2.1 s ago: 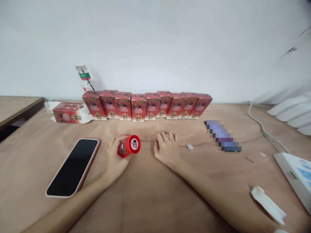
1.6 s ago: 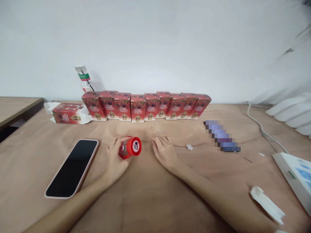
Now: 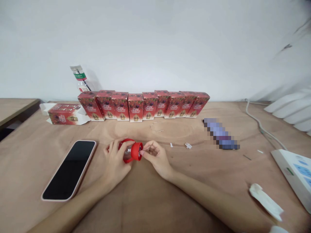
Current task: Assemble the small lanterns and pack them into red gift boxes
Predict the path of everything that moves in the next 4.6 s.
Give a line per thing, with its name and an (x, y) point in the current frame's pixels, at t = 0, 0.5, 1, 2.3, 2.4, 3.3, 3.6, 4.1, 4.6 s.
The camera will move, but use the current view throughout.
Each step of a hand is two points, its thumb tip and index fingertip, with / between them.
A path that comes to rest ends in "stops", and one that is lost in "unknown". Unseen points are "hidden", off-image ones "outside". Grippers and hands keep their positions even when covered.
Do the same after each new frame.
small red lantern: (132, 151) (132, 153) (132, 154) (133, 160) (132, 160) (128, 156) (127, 156) (131, 156) (130, 160)
white battery cover: (188, 146) (188, 146) (188, 146) (188, 146) (188, 146) (139, 153) (132, 155) (135, 156) (133, 160)
left hand: (126, 156)/(133, 145) (126, 156)/(134, 146) (125, 158)/(135, 147) (129, 160)/(135, 153) (128, 161)/(135, 151) (132, 160)/(130, 146) (130, 161)/(128, 146) (134, 160)/(126, 139) (139, 163)/(131, 153)
right hand: (140, 152)/(144, 149) (139, 154)/(145, 151) (139, 155)/(144, 152) (140, 162)/(137, 160) (149, 158)/(144, 155) (149, 157)/(139, 163) (141, 159)/(135, 162) (140, 161)/(135, 163) (139, 166)/(132, 168)

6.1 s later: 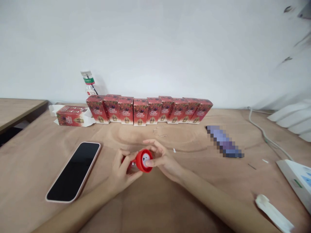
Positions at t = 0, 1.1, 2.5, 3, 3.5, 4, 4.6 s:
small red lantern: (141, 161) (137, 152) stops
white battery cover: (147, 160) hidden (148, 153) (148, 154) (148, 151) (150, 152) hidden
small white plastic tab: (174, 150) (174, 150) (174, 150) (166, 149) (155, 147) (152, 149) (153, 152)
left hand: (141, 163)/(139, 156) (138, 156)/(134, 148) (142, 160)/(136, 149) (142, 161)/(136, 149) (141, 157)/(133, 147) (141, 156)/(134, 145) (139, 157)/(135, 145)
right hand: (143, 165)/(143, 144) (141, 160)/(149, 150) (179, 151)/(173, 145) (180, 152)/(169, 149) (159, 148)/(166, 147) (155, 149)/(158, 148) (157, 151)/(157, 152)

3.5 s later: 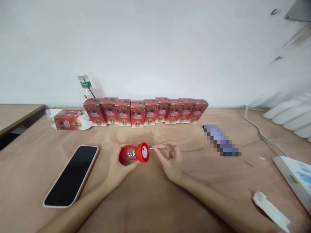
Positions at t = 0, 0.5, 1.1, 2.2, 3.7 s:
small white plastic tab: (152, 148) (150, 150) (151, 153) (146, 150) (150, 154)
right hand: (156, 149)/(163, 148) (152, 150)/(155, 149) (154, 152)/(154, 154) (150, 151)/(155, 148) (148, 152)/(152, 154)

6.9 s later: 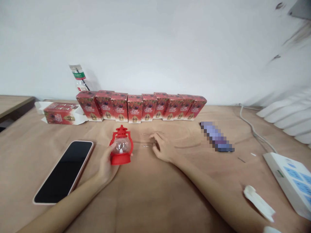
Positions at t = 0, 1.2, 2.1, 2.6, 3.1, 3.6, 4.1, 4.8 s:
small red lantern: (121, 148) (133, 154) (133, 157) (135, 159) (135, 159) (135, 160) (134, 162) (146, 148)
left hand: (117, 141)/(122, 141) (133, 156)/(133, 147) (130, 159)/(135, 149) (132, 161)/(137, 151) (132, 161)/(137, 152) (132, 162)/(137, 153) (130, 164)/(138, 152) (150, 158)/(147, 143)
right hand: (153, 145)/(147, 140) (149, 149)/(147, 134) (145, 154)/(145, 138) (147, 164)/(142, 142) (146, 164)/(141, 145) (147, 164)/(142, 146) (151, 171)/(149, 152) (161, 137)/(154, 138)

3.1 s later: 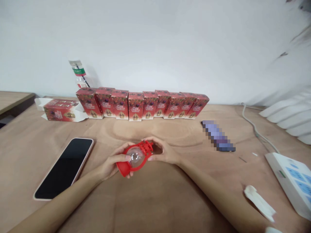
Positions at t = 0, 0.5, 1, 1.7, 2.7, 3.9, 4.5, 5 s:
small red lantern: (136, 157) (136, 158) (135, 160) (147, 146) (156, 136) stops
red gift box with white flaps: (61, 110) (61, 110) (61, 110) (61, 110) (56, 113) (120, 146) (118, 146) (114, 147)
left hand: (133, 159)/(138, 150) (132, 160)/(137, 151) (130, 161)/(139, 150) (151, 156)/(147, 141) (71, 118)/(64, 106) (128, 159)/(137, 156) (127, 156)/(130, 146) (126, 156)/(134, 158)
right hand: (146, 162)/(142, 143) (148, 162)/(142, 144) (151, 169)/(149, 150) (162, 135)/(155, 136) (144, 170)/(132, 170) (139, 162)/(129, 163) (141, 157)/(131, 153) (138, 157)/(132, 156)

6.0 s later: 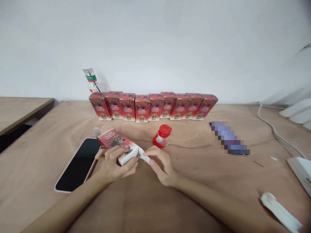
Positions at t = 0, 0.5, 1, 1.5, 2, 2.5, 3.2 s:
red gift box with white flaps: (120, 145) (120, 146) (121, 146) (124, 152) (125, 165) (126, 164) (126, 160)
left hand: (134, 158)/(134, 158) (135, 160)/(132, 161) (137, 161)/(130, 166) (139, 170)/(130, 177) (142, 182)/(139, 179) (147, 185)/(143, 177) (131, 170)/(104, 146)
right hand: (150, 159)/(143, 157) (139, 166)/(139, 161) (139, 163)/(141, 160) (139, 182)/(134, 150) (143, 197)/(136, 160) (146, 189)/(141, 160) (143, 183)/(136, 176)

